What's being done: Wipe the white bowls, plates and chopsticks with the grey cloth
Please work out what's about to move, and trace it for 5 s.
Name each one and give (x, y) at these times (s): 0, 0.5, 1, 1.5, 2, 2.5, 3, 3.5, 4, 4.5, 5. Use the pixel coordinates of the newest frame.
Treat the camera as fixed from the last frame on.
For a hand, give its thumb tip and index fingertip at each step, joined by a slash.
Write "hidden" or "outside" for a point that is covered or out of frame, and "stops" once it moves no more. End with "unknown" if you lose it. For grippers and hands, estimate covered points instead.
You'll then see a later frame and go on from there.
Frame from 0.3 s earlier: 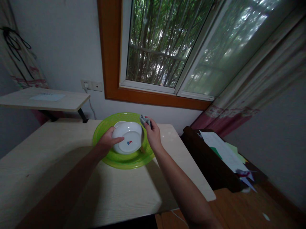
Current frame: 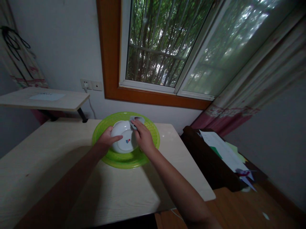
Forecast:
grey cloth: (136, 122) (138, 124) (132, 121) (134, 122) (134, 122) (134, 122) (134, 122) (135, 121) (128, 121) (141, 129) (126, 133)
left hand: (123, 135)/(118, 131) (123, 136)/(118, 131) (125, 139)/(122, 131) (125, 139)/(121, 132) (125, 139)/(122, 132) (125, 140)/(122, 133) (124, 138)/(120, 132) (124, 137)/(119, 132) (123, 137)/(119, 131) (118, 130)/(116, 128) (119, 128)/(118, 127)
right hand: (136, 131)/(130, 121) (140, 131)/(134, 122) (130, 134)/(122, 126) (132, 133)/(125, 125) (133, 133)/(127, 125) (133, 132)/(127, 125) (137, 131)/(130, 124) (133, 131)/(128, 122) (125, 134)/(119, 126) (143, 138)/(136, 130) (129, 147)/(121, 142)

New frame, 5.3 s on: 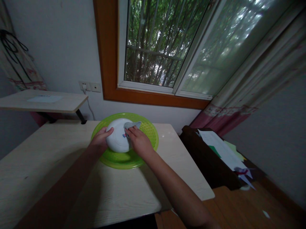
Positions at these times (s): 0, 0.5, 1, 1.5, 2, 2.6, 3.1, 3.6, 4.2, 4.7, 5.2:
white plate with floral rim: (121, 135) (122, 134) (120, 133) (119, 130) (121, 131) (120, 130) stops
grey cloth: (131, 126) (122, 133) (136, 128) (131, 134) (138, 127) (135, 130) (137, 130) (138, 130) (133, 134) (134, 129) (136, 130)
left hand: (116, 128)/(116, 128) (114, 128)/(114, 127) (111, 128)/(114, 125) (108, 127)/(112, 122) stops
right hand: (131, 138)/(125, 130) (124, 147)/(116, 140) (140, 138)/(132, 128) (139, 149)/(127, 141) (142, 141)/(134, 130) (138, 145)/(129, 135) (136, 143)/(129, 134) (137, 143)/(130, 132) (132, 146)/(123, 138) (137, 143)/(127, 135) (139, 146)/(130, 135)

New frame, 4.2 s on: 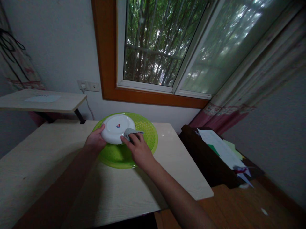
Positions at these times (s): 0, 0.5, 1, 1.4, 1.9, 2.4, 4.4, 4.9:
white plate with floral rim: (118, 129) (118, 128) (118, 129) (121, 130) (123, 132) (122, 136) hidden hidden
grey cloth: (131, 133) (133, 128) (135, 129) (140, 125) (136, 119) (136, 122) (129, 127) (132, 126)
left hand: (106, 126)/(112, 121) (105, 125)/(110, 122) (105, 126)/(110, 122) (110, 127)/(112, 123) (116, 132)/(113, 130) (122, 137)/(119, 135) unknown
right hand: (131, 145)/(122, 137) (135, 142)/(126, 134) (138, 146)/(128, 134) (141, 136)/(136, 125) (136, 133)/(129, 121) (133, 133)/(128, 124) (125, 140)/(122, 132) (127, 138)/(124, 129)

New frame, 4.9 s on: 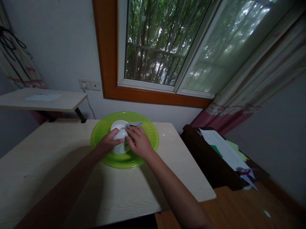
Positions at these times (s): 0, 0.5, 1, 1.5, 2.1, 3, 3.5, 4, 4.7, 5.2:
grey cloth: (133, 126) (136, 125) (136, 125) (135, 125) (135, 125) (135, 125) (136, 126) (136, 126) (135, 129) (124, 133)
right hand: (128, 137)/(125, 129) (130, 135)/(128, 127) (129, 136)/(127, 128) (128, 137)/(126, 129) (128, 137)/(126, 129) (129, 137)/(127, 128) (131, 134)/(128, 127) (132, 133)/(129, 127) (134, 131)/(132, 124) (127, 144)/(117, 135)

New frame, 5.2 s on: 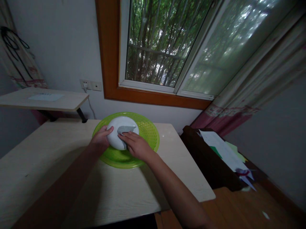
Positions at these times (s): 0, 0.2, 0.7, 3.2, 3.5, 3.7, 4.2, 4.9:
grey cloth: (125, 133) (128, 131) (126, 136) (136, 130) (132, 132) (138, 130) (141, 126) (141, 131)
right hand: (128, 144)/(119, 135) (130, 141)/(123, 130) (129, 145)/(119, 139) (137, 137)/(132, 126) (133, 141)/(127, 131) (140, 130)/(136, 121) (143, 122)/(138, 115) (142, 124)/(137, 122)

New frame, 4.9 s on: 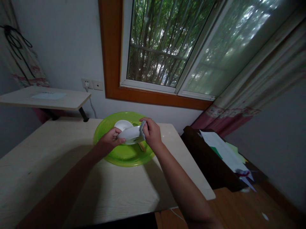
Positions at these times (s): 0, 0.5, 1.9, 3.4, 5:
white plate with floral rim: (130, 135) (133, 133) (128, 128) (129, 134) (128, 133)
grey cloth: (142, 130) (148, 131) (136, 146) (136, 131) (137, 148)
left hand: (126, 139)/(121, 135) (122, 128)/(127, 131) (121, 131)/(118, 121) (120, 130)/(120, 122) (120, 133)/(120, 122)
right hand: (144, 124)/(139, 121) (148, 130)/(143, 126) (134, 141)/(130, 139) (138, 131)/(135, 124) (139, 146)/(135, 144)

